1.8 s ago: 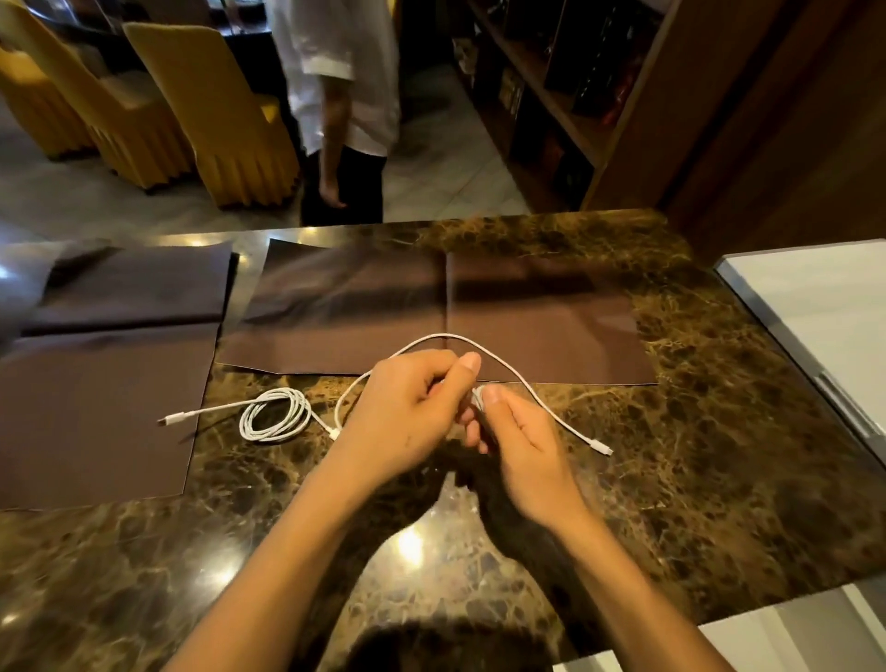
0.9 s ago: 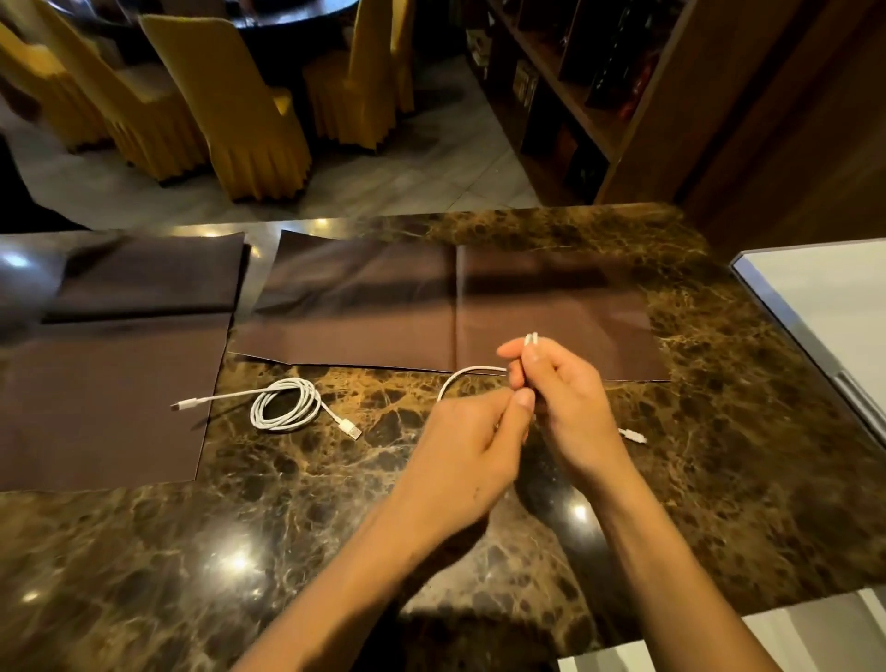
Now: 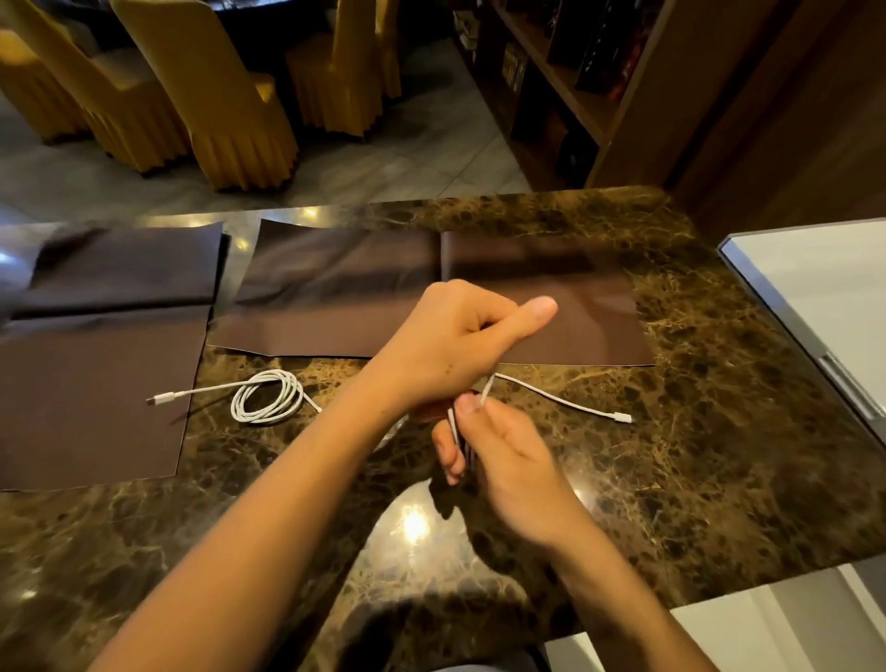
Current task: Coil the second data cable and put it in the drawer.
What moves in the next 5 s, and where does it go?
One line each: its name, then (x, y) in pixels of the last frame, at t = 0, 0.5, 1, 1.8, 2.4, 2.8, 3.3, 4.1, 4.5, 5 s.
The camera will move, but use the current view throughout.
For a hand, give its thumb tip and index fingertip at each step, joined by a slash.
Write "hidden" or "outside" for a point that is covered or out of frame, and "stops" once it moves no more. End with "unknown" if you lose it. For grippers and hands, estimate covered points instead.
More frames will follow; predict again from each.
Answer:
white data cable: (468, 413) (483, 403) (555, 337) (495, 422) (528, 389) (565, 341) (501, 400) (463, 423) (497, 405) (449, 429)
left hand: (543, 298)/(472, 350) (501, 318)/(446, 369) (516, 400)/(520, 442) (517, 335)/(478, 399) (510, 342)/(498, 408) (536, 417)/(524, 479) (499, 407)/(452, 477) (452, 364)/(457, 431) (470, 401)/(486, 438) (442, 408)/(436, 446)
right hand: (461, 390)/(436, 446) (479, 404)/(443, 423) (582, 306)/(555, 319) (504, 385)/(458, 430) (550, 378)/(522, 412) (578, 322)/(545, 342) (501, 390)/(480, 420) (487, 408)/(467, 470) (520, 380)/(517, 450) (463, 367)/(462, 419)

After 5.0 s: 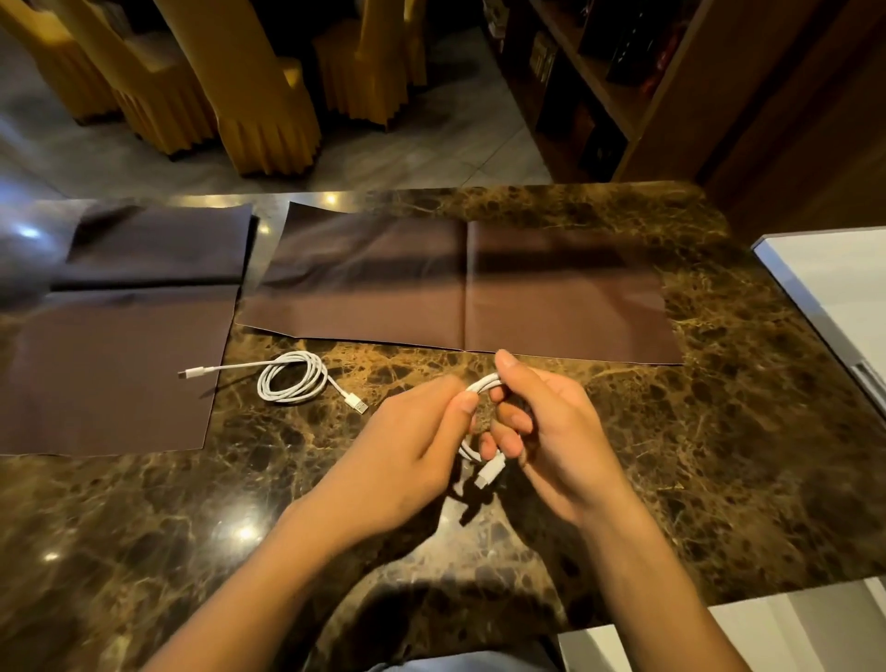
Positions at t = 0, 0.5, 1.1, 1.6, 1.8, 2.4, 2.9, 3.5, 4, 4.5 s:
white data cable: (479, 416) (496, 414) (471, 433) (474, 422) (495, 413) (453, 444) (426, 432) (432, 427) (442, 428) (415, 436)
left hand: (473, 395)/(464, 432) (442, 412)/(465, 413) (461, 424)/(480, 420) (462, 440)/(482, 423) (456, 456)/(461, 479) (450, 403)/(460, 421) (396, 379)/(403, 424) (404, 384)/(421, 430) (420, 394)/(430, 434) (395, 381)/(398, 434)
right hand: (496, 354)/(494, 407) (518, 353)/(523, 399) (487, 372)/(478, 420) (506, 363)/(489, 429) (528, 361)/(522, 406) (461, 379)/(438, 411) (462, 436)/(446, 443) (440, 422)/(440, 412) (440, 429)/(430, 403) (447, 449)/(423, 408)

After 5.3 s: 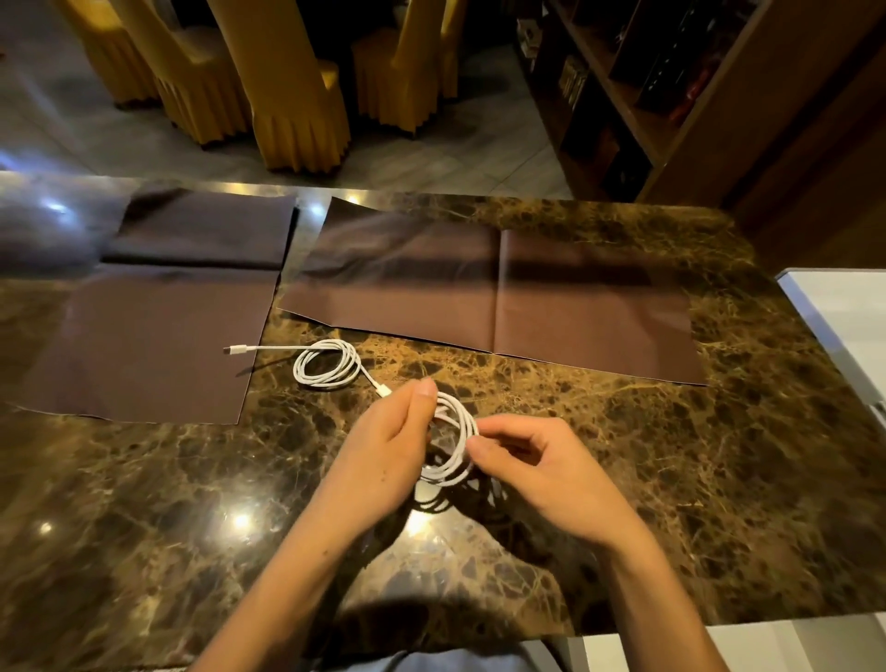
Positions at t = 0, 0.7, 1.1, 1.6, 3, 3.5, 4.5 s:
white data cable: (447, 439) (451, 430) (435, 398) (457, 370) (458, 367) (458, 367) (463, 424)
white data cable: (327, 364) (327, 364) (327, 364) (327, 364) (303, 372) (316, 369) (340, 409)
left hand: (430, 379)/(427, 430) (442, 377)/(448, 421) (429, 356)/(437, 388) (423, 379)/(438, 361) (313, 338)/(298, 367) (302, 328)/(297, 363) (314, 392)/(337, 395)
right hand: (468, 441)/(449, 435) (452, 418)/(442, 408) (441, 391)/(442, 378) (471, 356)/(475, 363) (314, 353)/(311, 361) (338, 337)/(341, 358) (481, 415)/(482, 413)

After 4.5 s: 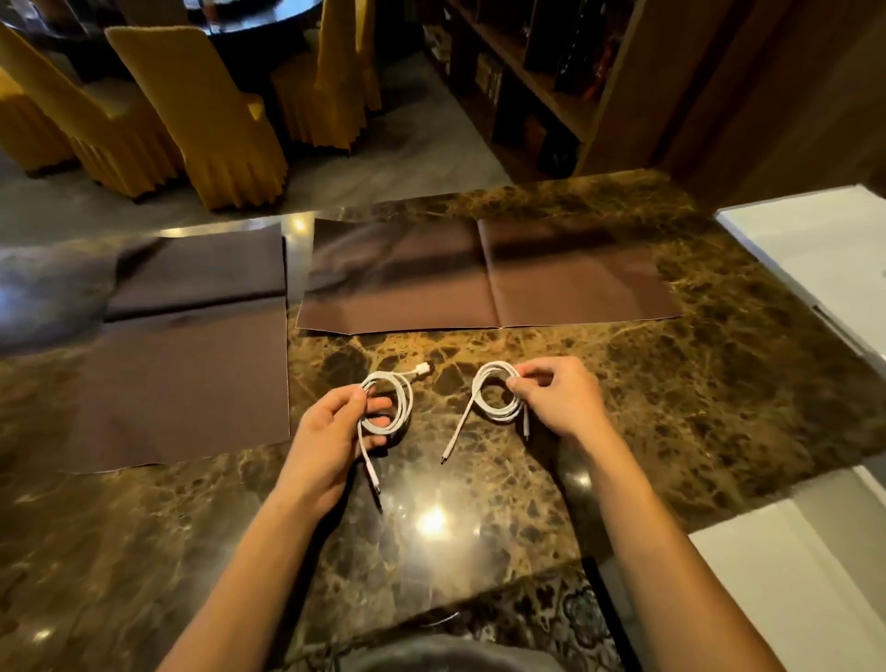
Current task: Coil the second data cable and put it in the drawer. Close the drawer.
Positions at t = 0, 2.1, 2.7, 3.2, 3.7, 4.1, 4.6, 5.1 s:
white data cable: (497, 391) (753, 518) (763, 531) stops
white data cable: (385, 403) hidden (695, 510) stops
white drawer with black handle: (789, 582) (789, 582) (789, 582) (789, 582) outside outside outside (863, 671)
right hand: (509, 380)/(510, 378) (769, 516)/(760, 516) (804, 562)/(803, 541) outside outside outside outside outside

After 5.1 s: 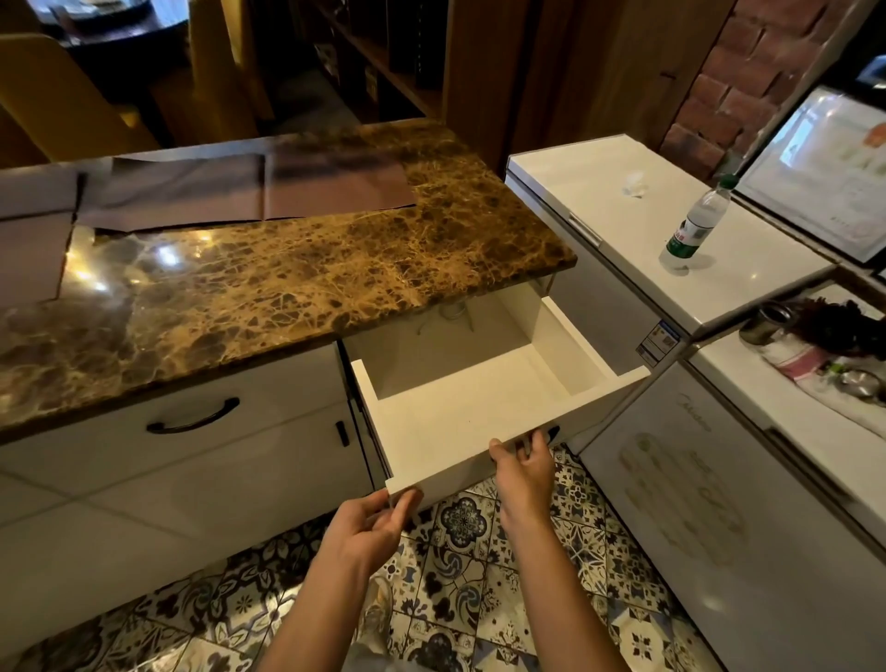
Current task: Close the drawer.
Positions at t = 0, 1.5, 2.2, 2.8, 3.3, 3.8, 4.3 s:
white drawer with black handle: (480, 388) (459, 362) (457, 346) (454, 337) (444, 333) (433, 326) (437, 321)
left hand: (393, 500)/(406, 498) (369, 432)/(382, 433) (360, 411)/(375, 414) (340, 390)/(365, 407) (319, 388)/(358, 393) (303, 376)/(346, 380) (358, 347)/(382, 352)
right hand: (491, 444)/(534, 425) (458, 385)/(495, 368) (448, 364)/(485, 353) (439, 349)/(480, 341) (447, 312)/(468, 318) (451, 294)/(461, 308) (464, 280)/(458, 307)

